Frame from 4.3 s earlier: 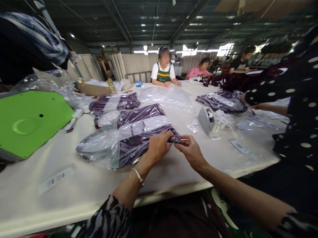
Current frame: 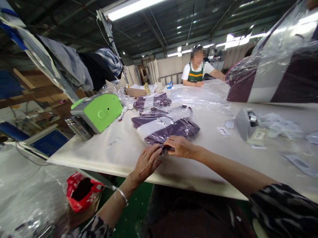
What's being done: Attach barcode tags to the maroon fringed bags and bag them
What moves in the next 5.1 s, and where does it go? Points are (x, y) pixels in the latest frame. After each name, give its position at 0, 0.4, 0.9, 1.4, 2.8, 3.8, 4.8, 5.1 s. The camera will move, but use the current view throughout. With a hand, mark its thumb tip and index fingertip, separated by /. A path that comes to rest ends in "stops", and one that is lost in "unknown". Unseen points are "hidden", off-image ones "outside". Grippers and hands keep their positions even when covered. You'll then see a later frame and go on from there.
maroon bag in clear plastic wrap: (165, 128) (162, 118) (162, 115) (165, 110) (166, 111) (164, 115) (166, 119) (167, 119)
left hand: (160, 159)/(161, 149) (163, 133)/(164, 131) (163, 116)/(160, 115) (166, 105)/(164, 103) (172, 117)/(172, 116) (172, 124)/(172, 117) (179, 133)/(177, 127) (180, 134)/(183, 130)
right hand: (168, 149)/(166, 148) (170, 127)/(166, 126) (171, 110)/(164, 106) (173, 110)/(173, 106) (175, 116)/(176, 114) (173, 123)/(172, 123) (181, 132)/(176, 125) (184, 134)/(181, 129)

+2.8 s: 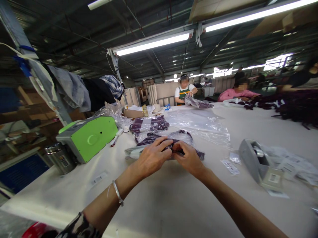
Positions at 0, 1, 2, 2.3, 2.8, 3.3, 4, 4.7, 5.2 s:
maroon bag in clear plastic wrap: (164, 145) (162, 152) (163, 157) (165, 156) (165, 160) stops
strip of clear tape: hidden hidden hidden hidden hidden (269, 161) (256, 188) (201, 193) (207, 198)
left hand: (170, 155)/(171, 154) (170, 165)/(170, 156) (179, 179)/(177, 169) (181, 179)/(184, 174) (195, 199)/(203, 198) (194, 198)/(204, 196) (194, 201)/(202, 196) (198, 206)/(204, 203) (197, 199)/(206, 194)
right hand: (174, 152)/(174, 150) (172, 163)/(171, 163) (182, 175)/(176, 166) (186, 179)/(181, 170) (269, 159)/(266, 160) (268, 156)/(274, 160) (259, 187)/(262, 192) (197, 192)/(210, 202) (207, 203)/(211, 203)

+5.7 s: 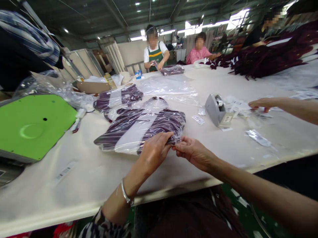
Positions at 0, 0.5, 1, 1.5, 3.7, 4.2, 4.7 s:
maroon bag in clear plastic wrap: (142, 129) (141, 128) (150, 133) (161, 135) (121, 100) stops
left hand: (170, 143)/(174, 134) (169, 140)/(169, 125) (170, 167)/(163, 147) (128, 146)/(126, 136) unknown
right hand: (176, 146)/(178, 142) (170, 137)/(175, 121) (185, 148)/(175, 150) (198, 140)/(198, 129) (167, 127)/(166, 129) (165, 127)/(165, 129) (194, 122)/(193, 116)

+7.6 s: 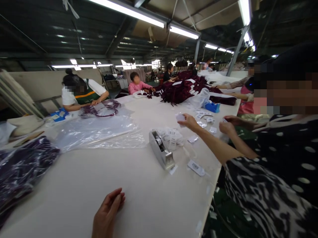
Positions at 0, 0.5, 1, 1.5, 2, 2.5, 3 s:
long white barcode tag: (196, 168) (196, 168) (193, 166) (197, 190) (158, 222) (155, 222) (160, 218)
left hand: (123, 193)/(121, 190) (123, 193)/(122, 191) (126, 195)/(125, 191) (130, 200)/(133, 193) (156, 229)/(155, 220) (154, 226)/(150, 219) (156, 229)/(154, 226)
right hand: (179, 122)/(180, 117) (193, 133)/(193, 134) (201, 173)/(195, 166) (196, 190)/(192, 182) outside/(168, 233) (179, 216)/(182, 215) (167, 184)/(171, 184)

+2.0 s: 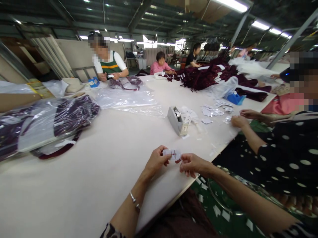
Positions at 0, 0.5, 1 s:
right hand: (181, 169)/(177, 163) (188, 154)/(189, 157) (185, 132)/(186, 135)

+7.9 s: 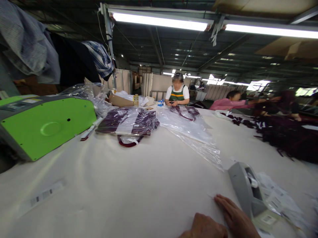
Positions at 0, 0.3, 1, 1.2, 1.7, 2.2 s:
long white barcode tag: hidden (223, 209) (228, 218) (226, 208) (225, 190) (228, 190)
right hand: (225, 210)/(214, 199) (225, 214)/(216, 202) (234, 227)/(220, 211) (231, 227)/(217, 215) (228, 202)/(219, 200) (234, 213)/(226, 199)

